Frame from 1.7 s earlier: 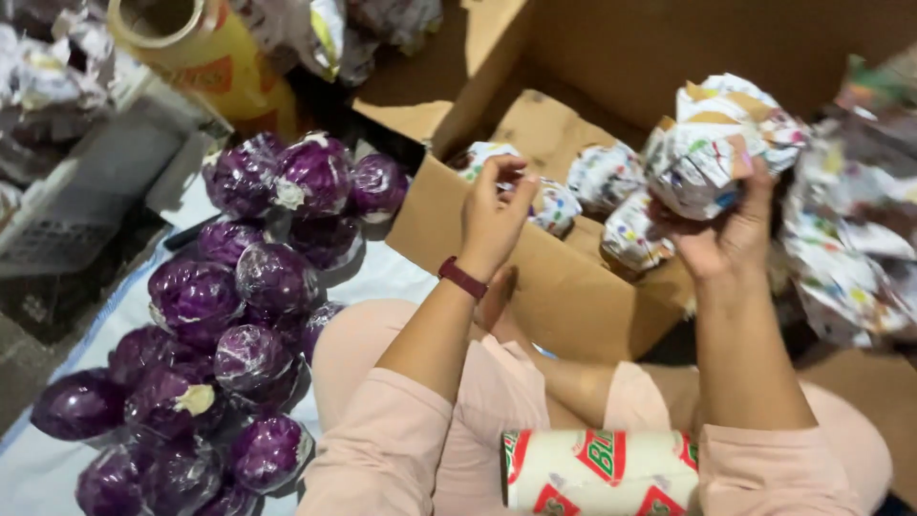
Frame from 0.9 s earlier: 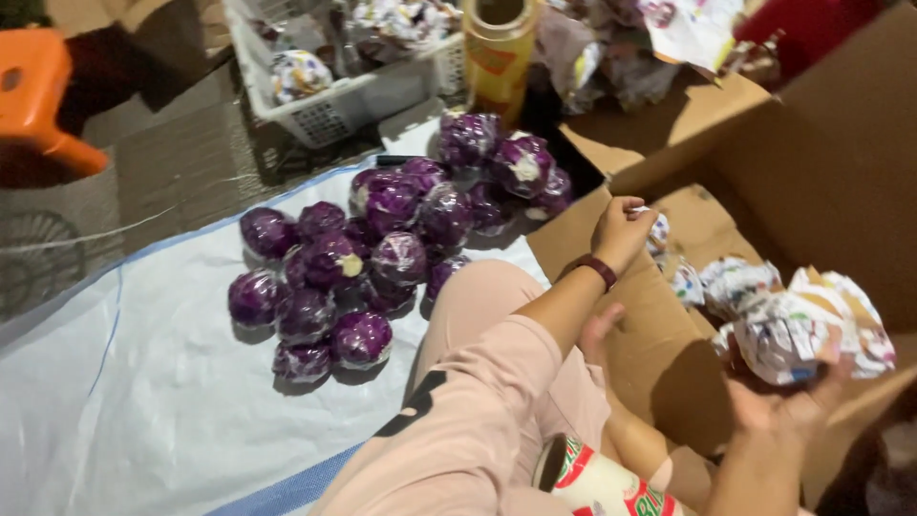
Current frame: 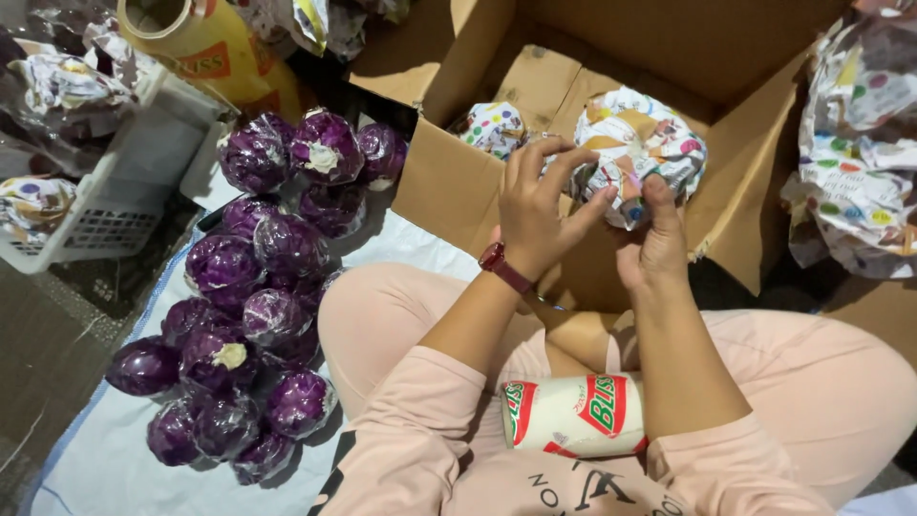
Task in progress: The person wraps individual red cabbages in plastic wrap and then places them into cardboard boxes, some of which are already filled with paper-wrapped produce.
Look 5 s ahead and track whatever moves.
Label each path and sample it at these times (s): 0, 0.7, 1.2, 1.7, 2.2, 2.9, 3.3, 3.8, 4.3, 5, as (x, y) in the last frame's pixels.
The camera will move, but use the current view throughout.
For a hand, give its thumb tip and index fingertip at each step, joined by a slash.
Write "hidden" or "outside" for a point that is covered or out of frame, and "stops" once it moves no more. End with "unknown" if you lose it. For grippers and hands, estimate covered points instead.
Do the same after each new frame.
colorful printed paper wrapper: (638, 155) (646, 152) (618, 159) (634, 156) (645, 144) (669, 135) (691, 135) (756, 137) (695, 133) (721, 125)
left hand: (614, 189)/(594, 153) (610, 179)/(588, 140) (577, 166)/(570, 161) (562, 153)/(565, 159) (638, 193)/(621, 162) (602, 159)/(595, 160) (552, 141)/(553, 148) (530, 106)/(528, 96) (650, 121)/(647, 122) (704, 156)/(684, 118)
right hand: (648, 168)/(649, 160) (683, 163)/(641, 151) (649, 178)/(615, 152) (674, 180)/(634, 139) (663, 159)/(674, 157) (716, 142)/(678, 149) (780, 151)/(717, 141) (854, 170)/(794, 122) (729, 153)/(724, 132) (758, 152)/(683, 103)

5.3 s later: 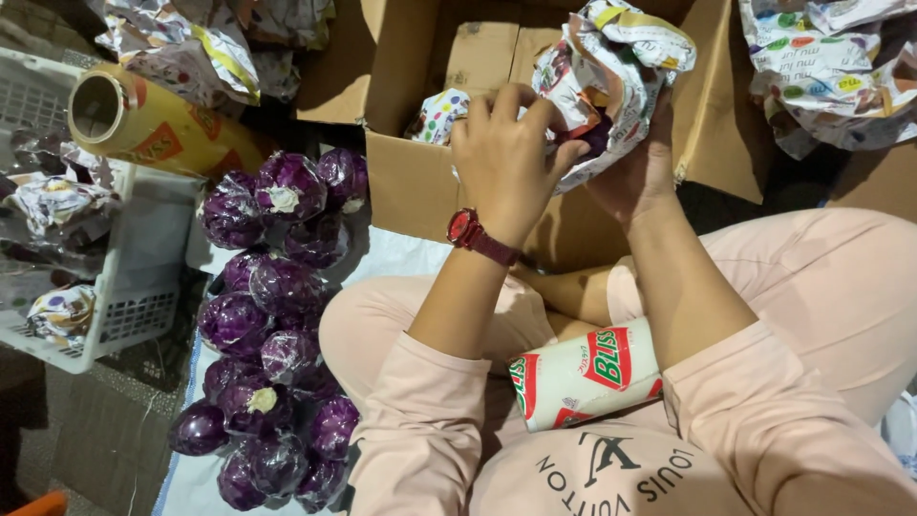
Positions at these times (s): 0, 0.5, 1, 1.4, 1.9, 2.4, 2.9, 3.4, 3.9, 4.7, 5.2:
red cabbage: (595, 126) (592, 132) (612, 141) (592, 129) (571, 116) (548, 109) (535, 98) (496, 66) (518, 83) (560, 102) (578, 99)
colorful printed paper wrapper: (609, 86) (596, 111) (612, 119) (582, 121) (573, 82) (607, 64) (537, 48) (517, 47) (508, 39) (579, 122) (585, 119)
left hand: (587, 143)/(550, 130) (509, 113)/(505, 109) (536, 121)/(534, 105) (544, 135)/(559, 134) (548, 103)/(554, 94) (517, 108)/(543, 106) (501, 78)/(514, 93) (431, 76)/(480, 56) (467, 74)/(507, 65) (513, 91)/(549, 85) (498, 95)/(545, 70)
right hand: (665, 87)/(577, 68) (658, 88)/(583, 78) (674, 82)/(600, 80) (635, 90)/(613, 83) (639, 58)/(639, 57) (718, 56)/(732, 23) (562, 83)/outside (577, 133)/(591, 126) (512, 131)/(563, 51) outside unknown

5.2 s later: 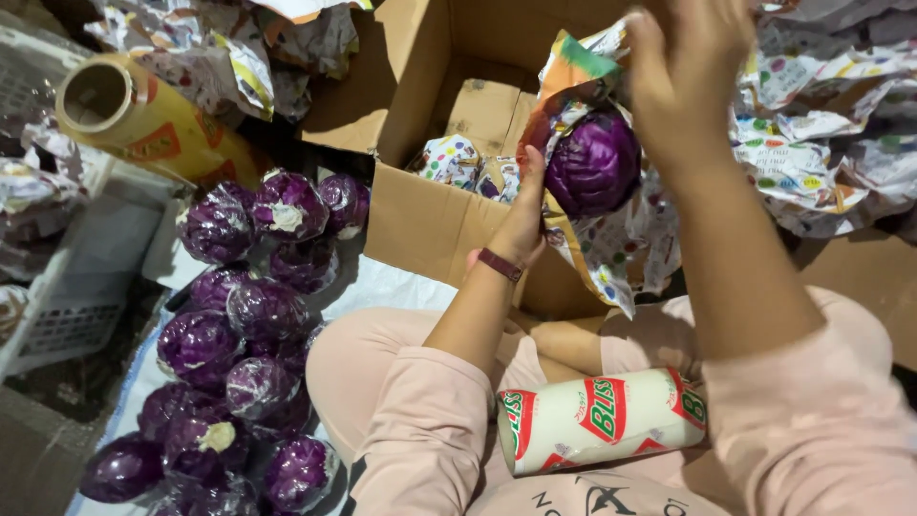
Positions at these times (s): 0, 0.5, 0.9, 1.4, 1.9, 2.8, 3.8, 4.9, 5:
red cabbage: (592, 162) (596, 148) (643, 153) (799, 126) (767, 145) (784, 218) (731, 212) (722, 203) (709, 204)
colorful printed paper wrapper: (595, 179) (565, 111) (587, 136) (452, 66) outside hidden hidden hidden hidden
white Bliss plastic wrap roll: (602, 421) (602, 421) (602, 421) (602, 421) (602, 421) (587, 292) (573, 292) (567, 276) (568, 273)
left hand: (527, 148)/(559, 133) (512, 149)/(537, 150) (510, 140)/(545, 149) (330, 13)/(376, 14) (534, 285)/(556, 254) (570, 325)/(583, 262) (522, 271)/(520, 273) (559, 242)/(558, 251) (563, 238)/(563, 248)

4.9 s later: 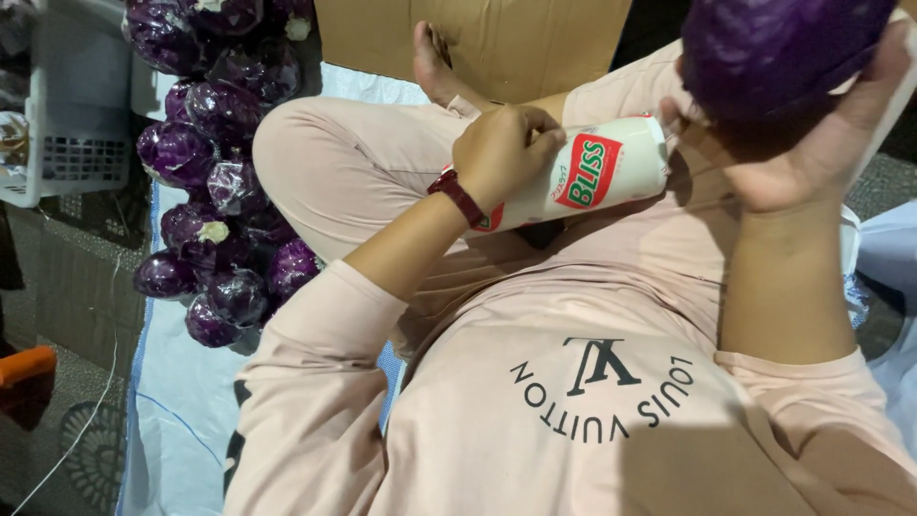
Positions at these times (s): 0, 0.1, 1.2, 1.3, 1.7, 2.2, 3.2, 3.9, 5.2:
red cabbage: (781, 50) (759, 55) (799, 79) (795, 82) (780, 88) (777, 87) (765, 34) (568, 95) (532, 228)
white Bliss plastic wrap roll: (566, 175) (567, 171) (551, 174) (549, 172) (546, 175) (544, 175) (533, 162) (511, 213) (511, 213)
left hand: (557, 132)/(560, 144) (563, 125)/(565, 139) (600, 129)/(576, 143) (595, 123)/(592, 127) (600, 121)/(574, 135) (631, 70)/(614, 80) (630, 207)/(618, 151) (618, 184)/(701, 240) (523, 125)/(517, 144)
right hand: (887, 49)/outside (860, 63)/(744, 5) (869, 124)/(737, 59) (862, 128)/(732, 60) (848, 128)/(712, 67) (838, 129)/(724, 67) (860, 26)/outside (622, 94)/(581, 76) (576, 253)/(524, 131)

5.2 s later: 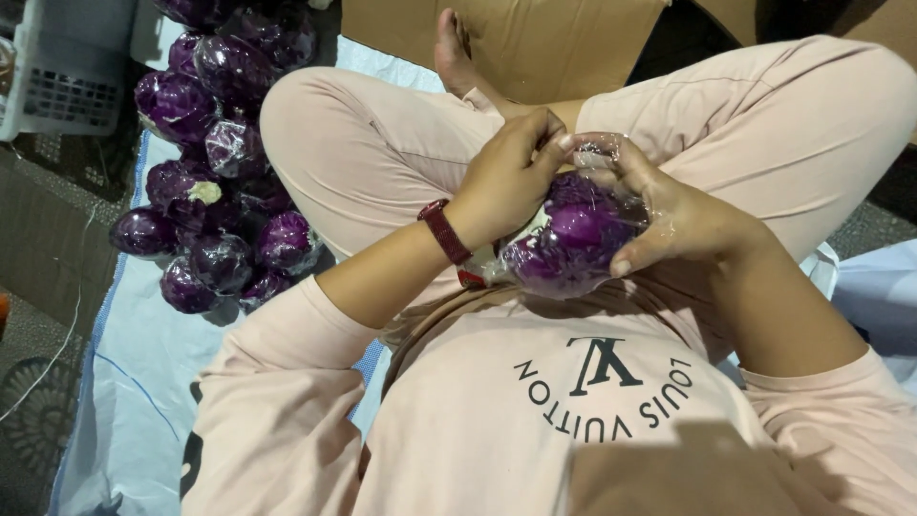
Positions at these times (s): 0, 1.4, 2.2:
red cabbage: (566, 236) (590, 264) (589, 283)
left hand: (570, 135)/(560, 152) (580, 164)/(576, 168) (602, 265)/(609, 220)
right hand: (614, 266)/(571, 141) (588, 148)/(584, 155) (575, 207)/(569, 161)

